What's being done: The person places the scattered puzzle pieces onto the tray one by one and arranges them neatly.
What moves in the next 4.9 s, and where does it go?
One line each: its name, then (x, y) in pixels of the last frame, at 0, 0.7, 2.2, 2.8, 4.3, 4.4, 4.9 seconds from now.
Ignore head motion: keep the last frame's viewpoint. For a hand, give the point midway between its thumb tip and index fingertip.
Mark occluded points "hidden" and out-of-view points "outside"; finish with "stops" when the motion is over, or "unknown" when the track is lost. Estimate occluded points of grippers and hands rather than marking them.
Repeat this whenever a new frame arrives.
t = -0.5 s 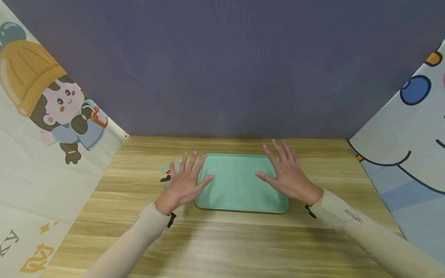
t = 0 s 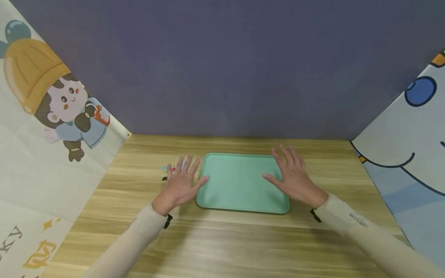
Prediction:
light blue puzzle piece with yellow tip: (183, 165) (183, 165) (184, 163) (200, 161) (212, 166) stops
left hand: (204, 168) (178, 172) (184, 167) (202, 165) (215, 169) (215, 168) (212, 165)
right hand: (272, 163) (287, 172) (287, 183) stops

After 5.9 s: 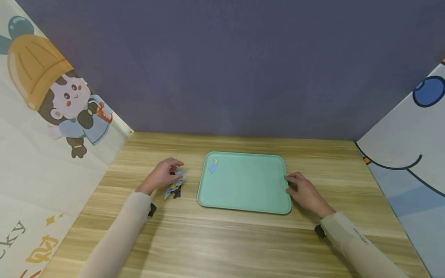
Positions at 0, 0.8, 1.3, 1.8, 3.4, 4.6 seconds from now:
red, green and blue puzzle piece: (172, 168) (172, 168) (171, 167) (170, 166) (203, 161) (225, 164)
left hand: (184, 171) (169, 168) (169, 168) (168, 168) (201, 164) (225, 168)

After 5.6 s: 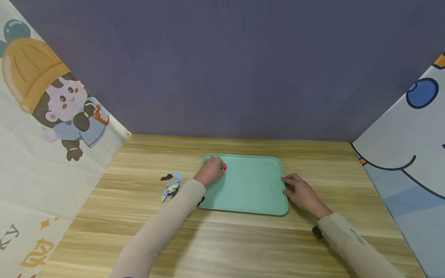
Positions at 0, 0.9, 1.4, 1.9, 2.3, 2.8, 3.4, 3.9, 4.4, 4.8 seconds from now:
left hand: (222, 172) (198, 164) (176, 170) (173, 179) (173, 179) (173, 179) (171, 178) (166, 179) stops

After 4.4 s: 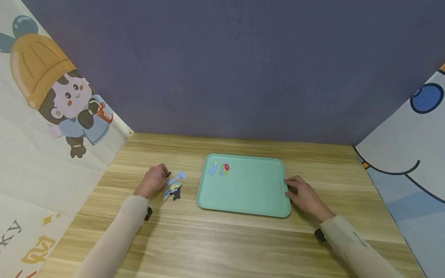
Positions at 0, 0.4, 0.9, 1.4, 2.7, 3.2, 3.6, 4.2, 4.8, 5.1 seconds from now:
blue puzzle piece with dark back: (168, 175) (170, 177) (171, 175) (182, 169) (210, 182) (210, 184) stops
left hand: (167, 177) (168, 180) (169, 178) (181, 172) (210, 185) (214, 188) (214, 187) (199, 180) (184, 182) (181, 183)

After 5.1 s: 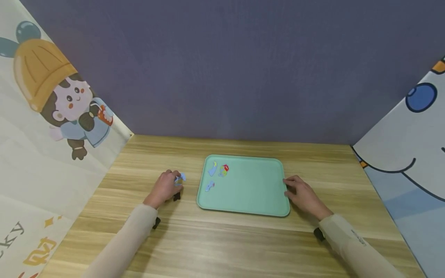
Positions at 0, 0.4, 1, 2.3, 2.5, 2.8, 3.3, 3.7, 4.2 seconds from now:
light blue wedge-shaped puzzle piece: (182, 177) (183, 177) (182, 176) (190, 171) (194, 171) (203, 174) (214, 180) (221, 187) (221, 189)
left hand: (182, 183) (182, 183) (184, 177) (192, 173) (197, 173) (205, 176) (216, 184) (223, 192) (223, 195)

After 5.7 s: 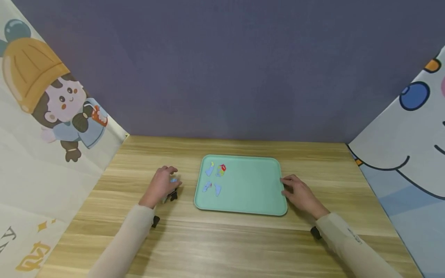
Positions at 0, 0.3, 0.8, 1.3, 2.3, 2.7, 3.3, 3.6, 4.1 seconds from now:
narrow light blue puzzle piece: (173, 181) (173, 181) (172, 181) (172, 181) (171, 181) (174, 173) (200, 164) (213, 166) (232, 168)
left hand: (180, 178) (178, 179) (176, 180) (171, 182) (169, 183) (175, 177) (199, 169) (213, 169) (231, 171)

